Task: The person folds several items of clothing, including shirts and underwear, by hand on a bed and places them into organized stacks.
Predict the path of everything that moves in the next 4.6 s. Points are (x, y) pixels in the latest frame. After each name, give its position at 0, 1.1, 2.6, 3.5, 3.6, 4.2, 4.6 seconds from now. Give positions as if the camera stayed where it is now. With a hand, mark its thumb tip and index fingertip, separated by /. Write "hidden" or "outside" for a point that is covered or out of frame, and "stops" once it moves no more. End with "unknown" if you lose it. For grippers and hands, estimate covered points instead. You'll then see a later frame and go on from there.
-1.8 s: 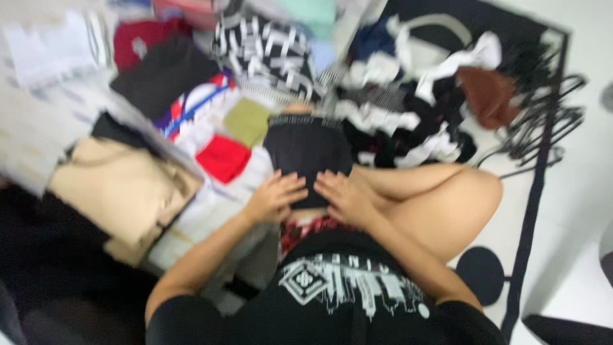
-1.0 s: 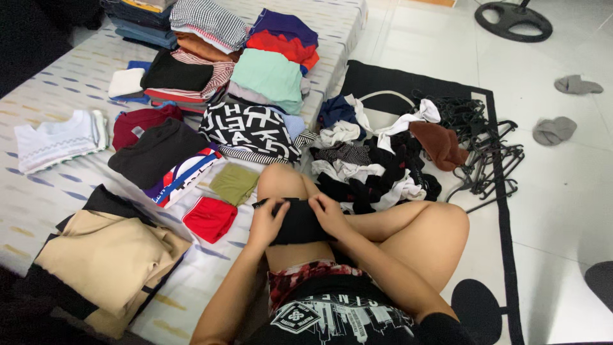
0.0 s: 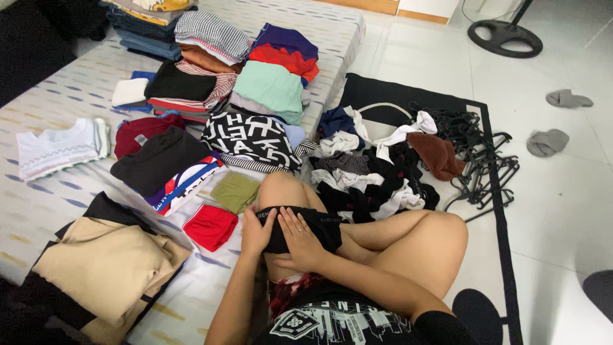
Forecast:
black underwear with lettered waistband: (303, 230) (308, 244) (294, 216) (300, 219) (301, 218) (294, 216) (294, 217)
left hand: (274, 212)/(253, 205) (285, 213)/(271, 190) (284, 251)/(279, 241) (289, 228)/(288, 218) (290, 222)/(287, 214) (279, 208)/(272, 213) (287, 215)/(269, 213)
right hand: (277, 262)/(281, 216) (321, 216)/(301, 216) (314, 255)/(309, 243) (318, 227)/(320, 224) (317, 219)/(319, 216) (308, 202)/(310, 205) (303, 206)/(304, 194)

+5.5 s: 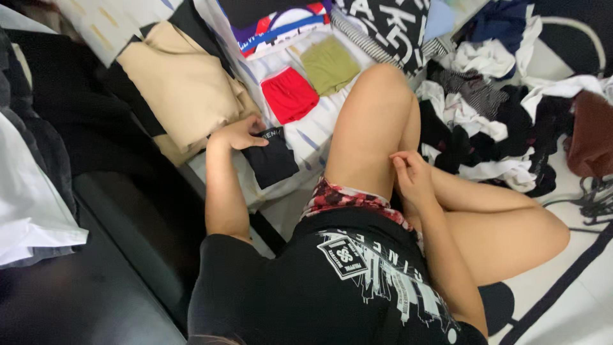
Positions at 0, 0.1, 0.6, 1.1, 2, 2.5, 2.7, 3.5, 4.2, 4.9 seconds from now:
black underwear with lettered waistband: (271, 158) (271, 158) (279, 155) (273, 149) (279, 129) stops
black underwear with lettered waistband: hidden hidden hidden hidden outside outside outside outside (611, 70) outside
left hand: (268, 143)/(266, 126) (262, 148)/(259, 124) (286, 134)/(281, 124) (275, 121)/(269, 113) (305, 104)/(293, 79) (494, 132)/(499, 121) (532, 116)/(525, 112) (498, 88)/(506, 85) (472, 49)/(472, 48) (472, 20)/(476, 30)
right hand: (397, 158)/(394, 157) (397, 159)/(394, 157) (397, 162)/(396, 159) (399, 167)/(397, 165) (521, 137)/(521, 138) (531, 149)/(536, 148) (537, 140)/(543, 140) (518, 89)/(529, 80) (577, 113)/(575, 109) (600, 112)/(603, 106)

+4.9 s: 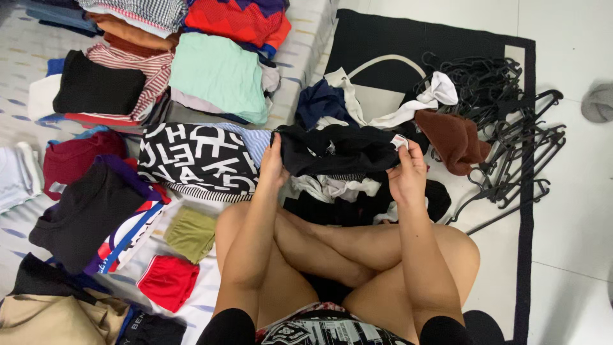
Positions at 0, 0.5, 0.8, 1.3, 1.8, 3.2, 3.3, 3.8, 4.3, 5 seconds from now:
black underwear with lettered waistband: (338, 151) (338, 206) (334, 214) (328, 244) (295, 271) outside outside (228, 306) (228, 328) outside
left hand: (276, 135)/(288, 135) (336, 183)/(342, 158) (321, 158)/(315, 154) (266, 174)/(269, 166) (222, 163)/(217, 153) (180, 301)/(167, 301) (180, 274)/(168, 274) (221, 238)/(210, 225) (252, 231)/(244, 211) (266, 256)/(254, 233)
right hand: (403, 146)/(401, 143) (342, 186)/(339, 169) (349, 178)/(342, 163) (390, 172)/(382, 158) (404, 160)/(385, 131) (345, 238)/(347, 226) (325, 220)/(327, 207) (279, 217)/(278, 201) (274, 290)/(276, 269) (287, 306)/(271, 297)

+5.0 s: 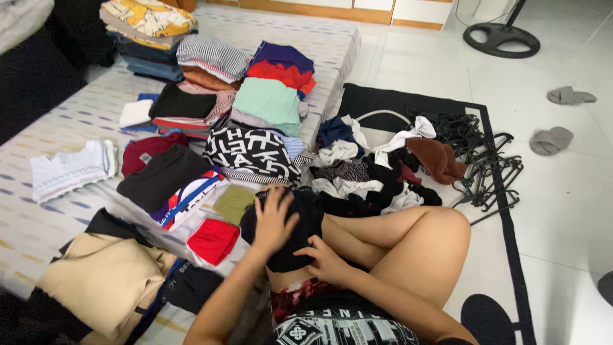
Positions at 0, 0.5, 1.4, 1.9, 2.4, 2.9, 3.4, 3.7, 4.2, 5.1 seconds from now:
black underwear with lettered waistband: (290, 228) (283, 223) (291, 234) (287, 236) (286, 233) (291, 233) (293, 229) (298, 227) (297, 256) (292, 180)
left hand: (298, 218)/(291, 196) (291, 272)/(293, 255) (282, 257)/(286, 253) (267, 217)/(267, 220) (269, 217)/(264, 221) (266, 222)/(259, 219) (259, 218)/(266, 216) (271, 220)/(260, 203) (274, 230)/(273, 236) (272, 205)/(274, 189)
right hand: (309, 267)/(297, 255) (315, 262)/(300, 251) (317, 253)/(316, 252) (299, 207)/(303, 208) (287, 223)/(287, 207) (274, 266)/(278, 217) (279, 258)/(281, 221) (296, 213)/(285, 219) (305, 228)/(290, 232) (299, 202)/(310, 173)

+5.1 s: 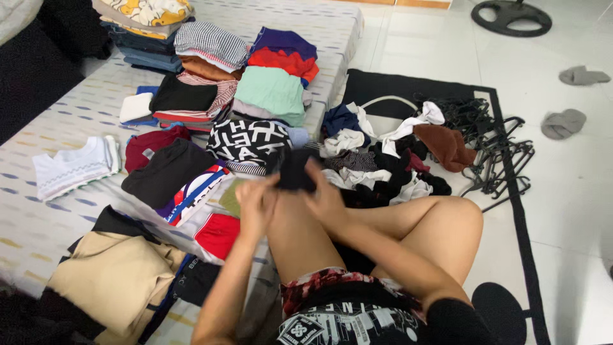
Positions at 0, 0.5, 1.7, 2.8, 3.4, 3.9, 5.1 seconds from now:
black underwear with lettered waistband: (293, 169) (292, 215) (285, 226) (284, 218) (287, 220) (288, 221) (307, 252)
left hand: (274, 196)/(275, 179) (284, 253)/(284, 237) (287, 238)/(281, 235) (271, 217)/(261, 220) (276, 212)/(265, 207) (283, 212)/(272, 209) (300, 242)/(301, 235)
right hand: (302, 191)/(312, 161) (316, 247)/(305, 221) (299, 217)/(300, 217) (292, 198)/(300, 203) (298, 201)/(306, 204) (298, 209)/(299, 190) (307, 246)/(304, 235)

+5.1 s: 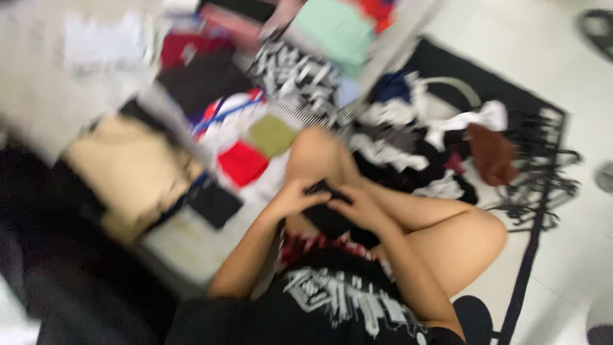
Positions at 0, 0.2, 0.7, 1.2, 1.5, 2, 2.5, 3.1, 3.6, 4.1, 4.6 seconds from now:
black underwear with lettered waistband: (330, 211) (320, 209) (295, 200) (230, 200) (208, 204) (206, 196) (206, 196) (206, 196) hidden hidden hidden
dark sock: hidden hidden hidden hidden hidden hidden (457, 142) (457, 142) (457, 142) (442, 131) (424, 131)
left hand: (325, 199)/(328, 192) (316, 196)/(313, 191) (287, 206)/(288, 192) (150, 165)/(157, 168) (181, 166)/(188, 169) (298, 162)/(301, 165) (394, 158)/(392, 164) (402, 155)/(400, 155) (393, 156)/(393, 154) (394, 150)/(392, 149) (402, 141)/(411, 128)
right hand: (330, 205)/(329, 193) (334, 209)/(333, 208) (311, 187)/(317, 168) (228, 190)/(226, 189) (203, 200)/(213, 190) (325, 157)/(333, 147) (507, 176)/(506, 178) (443, 200)/(448, 202) (442, 142)/(451, 133) (433, 130)/(433, 129) (459, 127)/(456, 122)

